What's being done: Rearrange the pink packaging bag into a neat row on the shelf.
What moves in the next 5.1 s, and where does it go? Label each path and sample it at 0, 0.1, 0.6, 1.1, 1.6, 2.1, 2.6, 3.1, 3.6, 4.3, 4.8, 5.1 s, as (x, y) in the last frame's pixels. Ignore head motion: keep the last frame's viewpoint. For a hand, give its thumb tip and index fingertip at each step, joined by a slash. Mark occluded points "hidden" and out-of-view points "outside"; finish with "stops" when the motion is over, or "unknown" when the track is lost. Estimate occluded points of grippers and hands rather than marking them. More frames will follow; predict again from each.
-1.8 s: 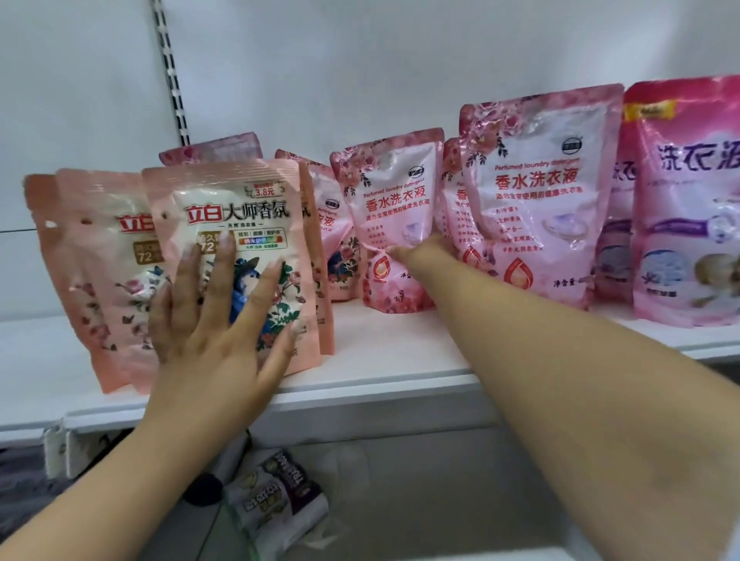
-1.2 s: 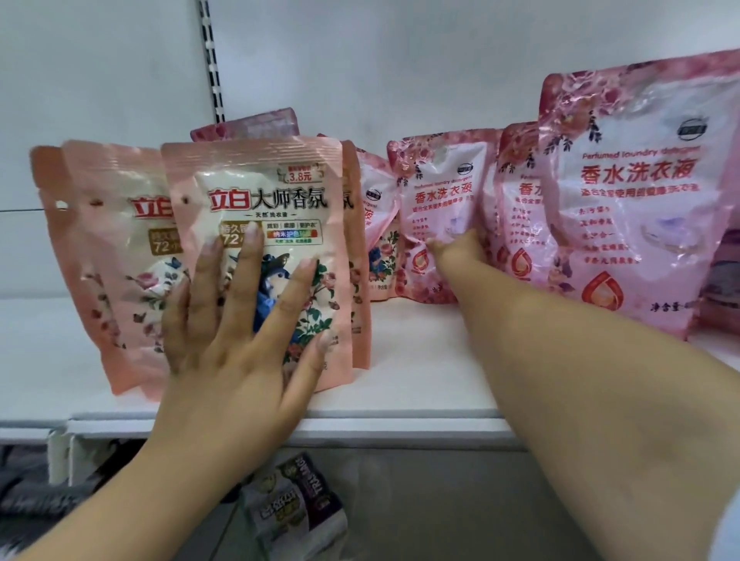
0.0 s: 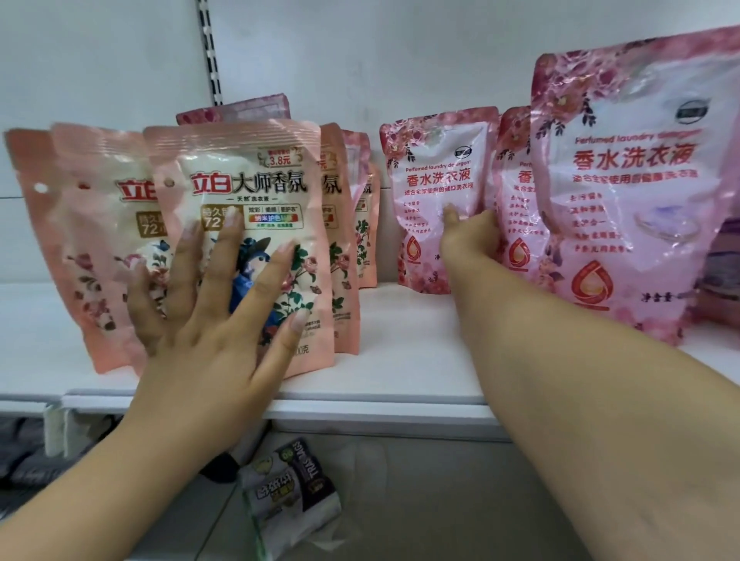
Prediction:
pink perfumed detergent pouch: (356, 185) (356, 185) (356, 185) (353, 193) (357, 199) (427, 210) (439, 204) (388, 168) stops
bunch of peach floral pouches: (214, 249) (214, 249) (214, 249) (214, 249) (214, 249) (214, 249) (214, 249) (214, 249) (188, 268) (66, 287) (84, 282) (81, 281)
left hand: (303, 310)/(288, 237) (304, 309)/(288, 237) (370, 268)/(319, 165) (374, 256)/(317, 167) (357, 265)/(297, 166) (366, 273)/(300, 160) (354, 266)/(300, 179) (79, 165)/outside (192, 261)/(177, 224) (43, 276)/outside (67, 278)/(27, 250) (64, 275)/(22, 247)
right hand: (450, 200)/(480, 213) (436, 188)/(483, 180) (335, 192)/(335, 218) (337, 217)/(344, 233) (355, 199)/(349, 199) (388, 238)/(413, 237) (409, 242)/(424, 240) (243, 155)/(338, 154) (133, 189)/(208, 216) (245, 161)/(289, 167) (107, 207)/(146, 192) (191, 156)/(193, 201)

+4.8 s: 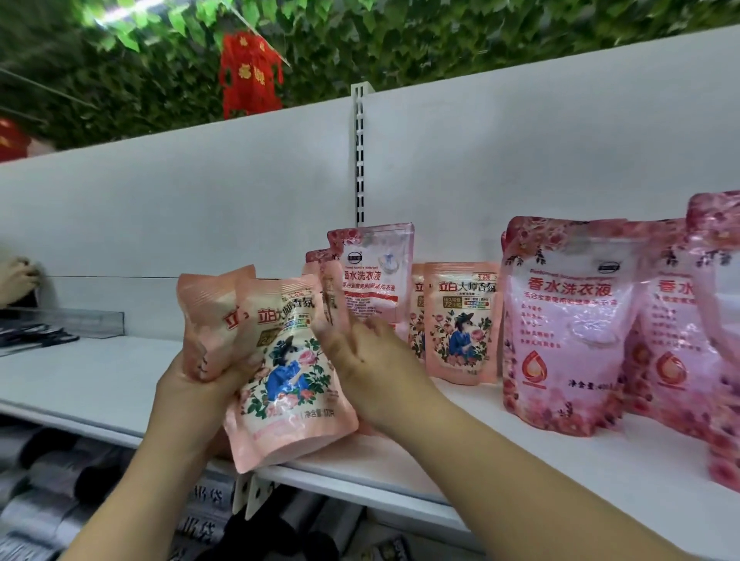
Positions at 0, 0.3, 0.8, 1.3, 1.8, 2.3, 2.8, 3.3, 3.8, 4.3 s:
pink perfumed detergent pouch: (376, 283) (376, 283) (377, 253) (441, 313) (490, 327) (574, 335) (598, 331) (596, 328) (578, 330) (578, 330)
pink perfumed detergent pouch: (318, 259) (318, 259) (318, 259) (318, 259) (318, 259) (318, 259) (318, 259) (318, 259) (318, 259) (332, 267)
bunch of peach floral pouches: (275, 364) (274, 364) (278, 364) (288, 361) (381, 345) (425, 367) (407, 354) (432, 359) (463, 360) (396, 350)
left hand: (263, 360)/(247, 338) (263, 357)/(246, 336) (265, 359)/(251, 335) (276, 349)/(258, 331) (369, 329)/(354, 308) (389, 422)/(368, 316) (406, 374)/(353, 317) (415, 401)/(378, 313) (313, 257)/(296, 262) (332, 266)/(345, 290)
right hand: (319, 318)/(324, 295) (371, 275)/(351, 301) (398, 259)/(383, 275) (462, 244)/(452, 248) (506, 293)/(499, 299) (559, 362)/(571, 349) (588, 358)/(618, 332) (566, 372)/(619, 334) (362, 372)/(493, 316) (275, 364)/(363, 279)

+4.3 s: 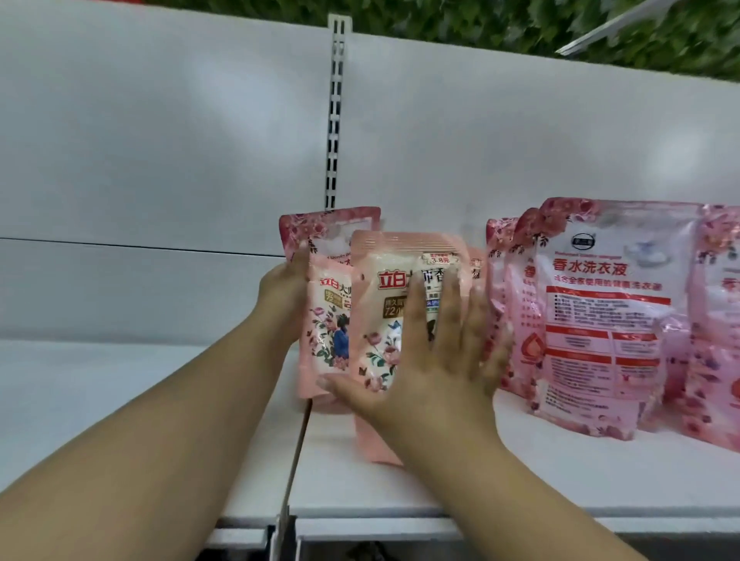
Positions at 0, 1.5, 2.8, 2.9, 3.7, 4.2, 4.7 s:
pink perfumed detergent pouch: (607, 318) (607, 318) (594, 312) (612, 316) (573, 312) (544, 305) hidden
pink perfumed detergent pouch: (330, 241) (347, 289) (551, 331) (527, 328) (475, 321) (476, 320) (599, 326)
bunch of peach floral pouches: (405, 341) (441, 318) stops
left hand: (310, 240)/(322, 270) (279, 123)/(313, 171) (639, 460)/(486, 351) (611, 450)/(475, 351) (523, 415)/(461, 355) (520, 413)/(470, 358) (692, 451)/(554, 340)
right hand: (322, 375)/(435, 258) (352, 242)/(332, 272) (593, 351)/(604, 331) (592, 364)/(605, 336) (576, 322)/(574, 308) (550, 312)/(558, 309) (670, 356)/(581, 346)

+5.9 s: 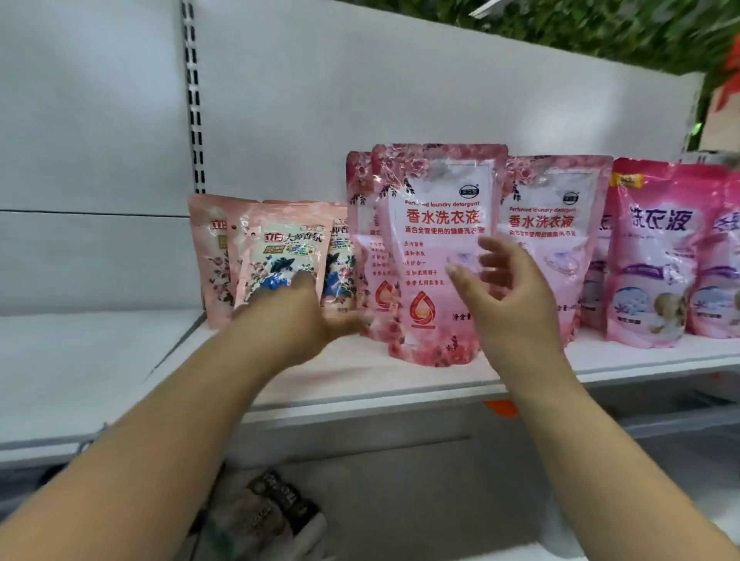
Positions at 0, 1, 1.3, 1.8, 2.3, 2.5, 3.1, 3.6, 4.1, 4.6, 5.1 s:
bunch of peach floral pouches: (277, 264) (278, 282) (267, 284) (263, 285) (213, 271) (191, 260) (181, 253) (200, 272) (256, 288) (287, 278) (294, 278)
peach floral detergent pouch: (340, 264) (340, 264) (340, 264) (340, 264) (311, 256) (311, 259) (308, 244) (308, 244) hidden hidden hidden
peach floral detergent pouch: hidden hidden hidden hidden hidden hidden hidden hidden (207, 172) (251, 243) (249, 256)
left hand: (376, 314)/(314, 289) (254, 251)/(255, 262) (246, 249)/(258, 256) (258, 253)/(250, 250) (211, 243)/(191, 237) (186, 227)/(161, 222) (173, 226)/(152, 218) (200, 233)/(201, 236) (197, 211)/(271, 239) (231, 214)/(232, 233) (222, 240)/(223, 243)
right hand: (450, 257)/(470, 230) (281, 234)/(345, 236) (266, 237)/(293, 253) (271, 222)/(323, 239) (314, 226)/(348, 243) (297, 257)/(342, 258) (255, 241)/(262, 240) (234, 211)/(244, 227) (259, 221)/(273, 211) (294, 213)/(328, 192) (305, 215)/(340, 198)

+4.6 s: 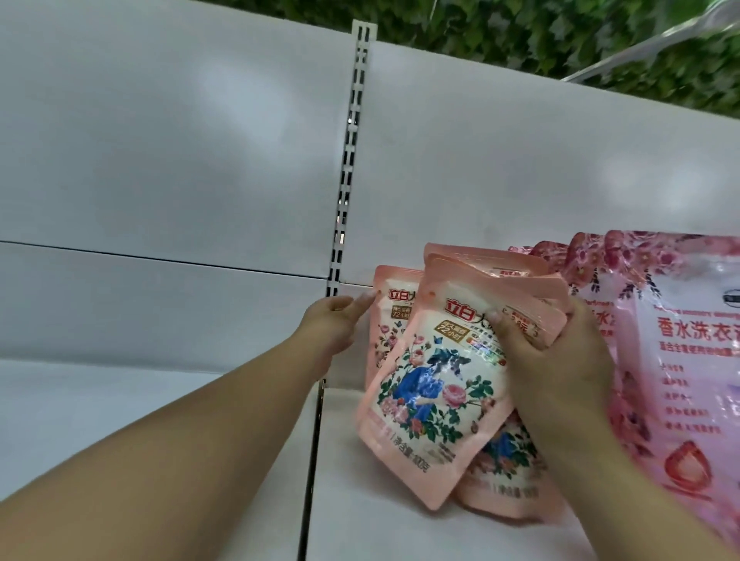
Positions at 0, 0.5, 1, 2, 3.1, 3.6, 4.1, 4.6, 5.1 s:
bunch of peach floral pouches: (457, 376) (461, 375) (464, 379) (467, 392) (441, 400) (361, 369) (349, 364) (369, 365) (376, 360)
peach floral detergent pouch: hidden hidden hidden hidden hidden (465, 331) (463, 334) (475, 319) (475, 319)
peach floral detergent pouch: (395, 318) (381, 328) (365, 290) (350, 336) (347, 299) hidden hidden hidden hidden
left hand: (379, 284)/(364, 301) (353, 308)/(348, 308) (399, 270)/(422, 297) (368, 307)/(358, 310) (423, 265)/(434, 307) (361, 260)/(347, 272) (351, 268)/(337, 273) (352, 268)/(349, 287) (402, 285)/(375, 282)
right hand: (489, 303)/(523, 278) (496, 304)/(532, 285) (499, 302)/(522, 284) (500, 312)/(516, 315) (464, 319)/(464, 314) (451, 279)/(438, 289) (438, 331)/(469, 324) (391, 318)/(403, 301) (485, 289)/(478, 297)

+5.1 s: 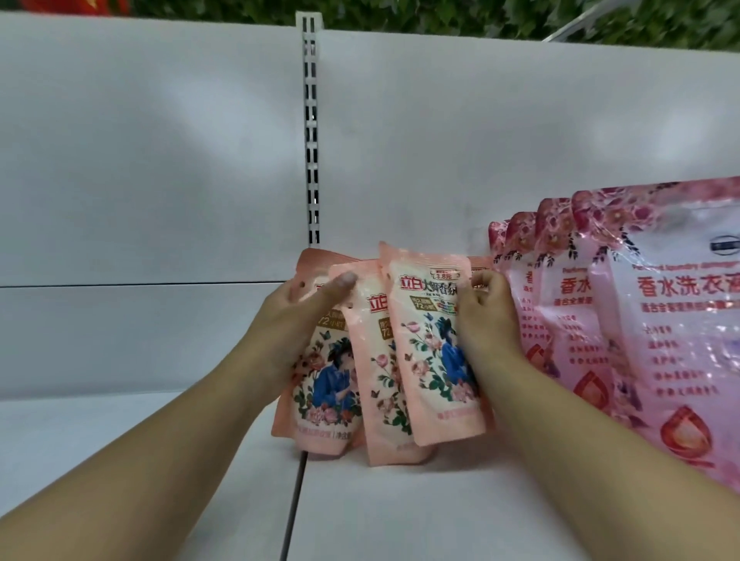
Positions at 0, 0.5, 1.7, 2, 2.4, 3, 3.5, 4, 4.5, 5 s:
bunch of peach floral pouches: (353, 359) (346, 358) (340, 359) (340, 359) (340, 359) (300, 356) (239, 309) (209, 271) (198, 256) (290, 308)
peach floral detergent pouch: (437, 344) (443, 368) (449, 330) (456, 324) (456, 325) (462, 318) stops
peach floral detergent pouch: hidden hidden hidden hidden hidden (366, 361) (371, 343) (361, 336) (354, 344) (382, 348)
left hand: (364, 279)/(349, 278) (325, 273)/(314, 278) (309, 266)/(301, 271) (307, 266)/(299, 269) (307, 265)/(297, 271) (290, 251)/(303, 283) (191, 217)/(195, 250) (139, 184)/(152, 222) (137, 173)/(145, 197) (248, 198)/(253, 225)
right hand: (464, 270)/(459, 280) (384, 296)/(452, 258) (425, 372)/(468, 303) (430, 362)/(467, 311) (434, 354)/(481, 307) (383, 321)/(389, 325) (380, 308)/(394, 307) (353, 353)/(392, 332) (357, 341)/(374, 356) (362, 275)/(367, 281)

